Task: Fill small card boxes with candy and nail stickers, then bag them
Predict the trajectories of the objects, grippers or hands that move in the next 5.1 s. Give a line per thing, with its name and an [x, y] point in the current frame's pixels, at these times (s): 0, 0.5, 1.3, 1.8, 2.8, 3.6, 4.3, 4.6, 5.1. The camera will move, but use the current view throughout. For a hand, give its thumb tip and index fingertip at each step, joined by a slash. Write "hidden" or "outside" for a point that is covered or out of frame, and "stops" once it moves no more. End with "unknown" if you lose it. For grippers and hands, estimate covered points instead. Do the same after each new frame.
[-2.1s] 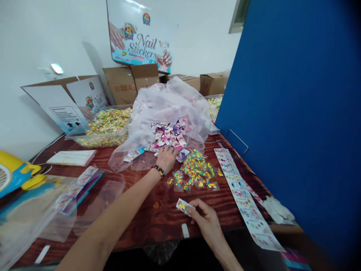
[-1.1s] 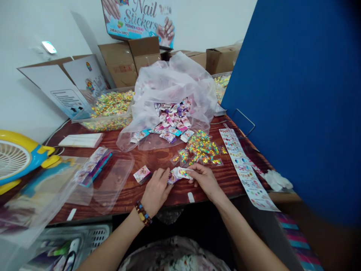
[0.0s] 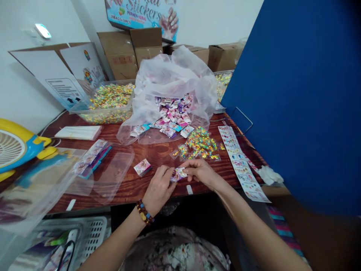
purple card box: [175, 175] [174, 177] [175, 185] [177, 190] [179, 199] [180, 201] [165, 185] [141, 164] [142, 166]
left hand: [174, 180]/[177, 169] [177, 180]/[177, 170] [174, 185]/[174, 176] [177, 189]/[174, 182] [179, 197]/[177, 184] [181, 199]/[182, 187] [169, 190]/[161, 172] [141, 172]/[138, 160] [141, 173]/[141, 162]
right hand: [183, 171]/[181, 171] [179, 176]/[175, 175] [178, 184]/[177, 176] [182, 180]/[179, 177] [184, 188]/[175, 190] [186, 195]/[180, 193] [169, 179]/[172, 178] [146, 161]/[148, 160] [149, 169]/[139, 164]

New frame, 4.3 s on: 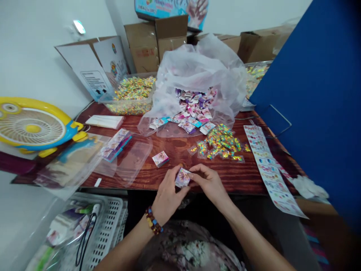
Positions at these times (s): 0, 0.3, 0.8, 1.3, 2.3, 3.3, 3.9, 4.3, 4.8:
purple card box: [183, 178] [159, 155] [156, 157] [146, 157] [103, 167] [98, 173] [93, 174] [90, 174] [86, 172]
pink card box: [161, 159] [161, 159] [157, 161] [147, 163] [105, 172] [100, 178] hidden hidden hidden
clear plastic bag of boxes: [125, 154] [125, 154] [125, 154] [124, 156] [121, 156] [117, 160] stops
left hand: [186, 184]/[179, 165] [159, 163]/[157, 151] [159, 164]/[159, 153] [124, 177]/[119, 167] [113, 187]/[115, 189] [113, 189]/[117, 189] [113, 191]/[116, 191] stops
right hand: [188, 172]/[190, 172] [165, 152]/[166, 152] [166, 161]/[157, 155] [156, 162]/[151, 157] [116, 170]/[114, 165] [109, 180]/[105, 169] [109, 179]/[108, 177] [107, 177]/[109, 178] [109, 181]/[99, 182]

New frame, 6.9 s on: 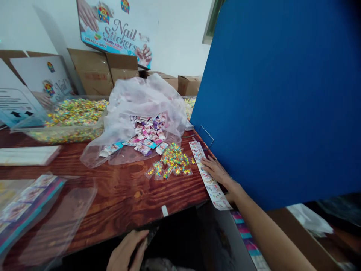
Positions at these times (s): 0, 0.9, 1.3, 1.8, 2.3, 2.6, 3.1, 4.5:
nail sticker strip: [206, 175] [208, 177] [207, 177] [197, 169] [149, 191] [147, 201] [148, 197] [154, 194]
left hand: [142, 248]/[144, 233] [158, 249]/[159, 236] [163, 252]/[166, 242] [165, 196]/[166, 186] [144, 180]/[150, 182] [150, 192]/[153, 191] [144, 195]/[147, 191] [153, 190]/[153, 191]
right hand: [204, 167]/[200, 162] [205, 165]/[203, 166] [203, 166]/[200, 166] [203, 149]/[203, 155] [158, 198]/[151, 201] [154, 189]/[150, 185] [147, 193]/[151, 196] [160, 191]/[162, 193]

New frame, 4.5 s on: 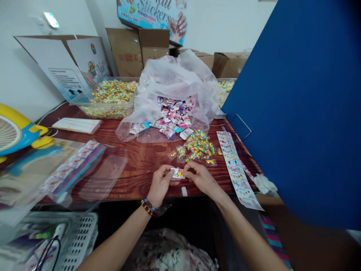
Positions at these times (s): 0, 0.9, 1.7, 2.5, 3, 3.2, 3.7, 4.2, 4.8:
nail sticker strip: [177, 174] [178, 165] [193, 168] [194, 167] [192, 168] [178, 173] [155, 180] [163, 177] [162, 176]
small candy packet: [180, 174] [179, 167] [194, 169] [194, 169] [192, 170] [179, 174] [156, 181] [163, 179] hidden
blue card box: hidden hidden hidden [162, 122] [151, 177] [151, 179] [148, 176] [154, 179] [156, 179]
left hand: [178, 170]/[176, 170] [182, 164]/[179, 163] [164, 142]/[161, 135] [162, 137]/[164, 130] [153, 180]/[150, 164] [150, 186]/[147, 167] [149, 183]/[147, 174] [152, 186]/[153, 174] [155, 185]/[156, 174]
right hand: [183, 172]/[185, 175] [182, 163]/[182, 167] [197, 167]/[195, 172] [197, 167]/[196, 171] [194, 168]/[194, 171] [181, 171]/[181, 174] [158, 180]/[158, 182] [163, 174]/[164, 177] [161, 175]/[162, 176]

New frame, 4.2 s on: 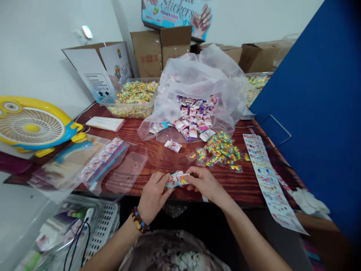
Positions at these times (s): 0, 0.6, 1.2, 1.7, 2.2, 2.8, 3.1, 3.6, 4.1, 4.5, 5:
blue card box: [173, 180] [176, 180] [176, 180] [177, 186] [179, 189] [182, 198] [183, 200] [181, 199] [185, 202] [168, 172] [164, 166]
left hand: [172, 187]/[173, 175] [175, 186]/[176, 175] [177, 184]/[176, 173] [177, 186]/[176, 175] [178, 189]/[177, 179] [182, 198]/[179, 190] [182, 200]/[177, 191] [182, 197]/[181, 186] [188, 199]/[187, 192] [170, 168]/[169, 164] [163, 162]/[161, 155]
right hand: [183, 176]/[184, 179] [181, 177]/[182, 178] [181, 177]/[177, 178] [180, 182]/[175, 183] [184, 186]/[181, 180] [189, 185]/[184, 188] [187, 189]/[183, 190] [188, 192]/[179, 190] [191, 194]/[186, 195] [261, 174]/[254, 169] [261, 167]/[254, 164]

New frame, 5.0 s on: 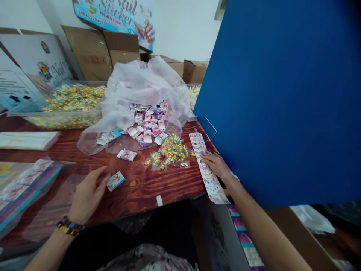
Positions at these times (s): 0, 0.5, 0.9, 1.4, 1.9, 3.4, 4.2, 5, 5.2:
nail sticker strip: [207, 169] [206, 154] [156, 178] [141, 191] [144, 189] [148, 194] [167, 177] [169, 180] [169, 179]
small candy packet: hidden hidden hidden hidden hidden [150, 192] [166, 176] [168, 180] [168, 179]
left hand: [109, 177]/[109, 169] [138, 180]/[140, 171] [154, 176]/[155, 183] [145, 182]/[147, 182] [140, 186]/[145, 184] [148, 187]/[150, 190] [123, 162]/[131, 155] [144, 136]/[150, 133] [144, 141]/[147, 135]
right hand: [202, 159]/[198, 157] [219, 145]/[216, 149] [168, 154]/[169, 159] [152, 181]/[148, 178] [145, 184]/[147, 186] [154, 188]/[155, 194] [167, 177]/[171, 179] [170, 179]/[172, 183] [171, 178]/[173, 182]

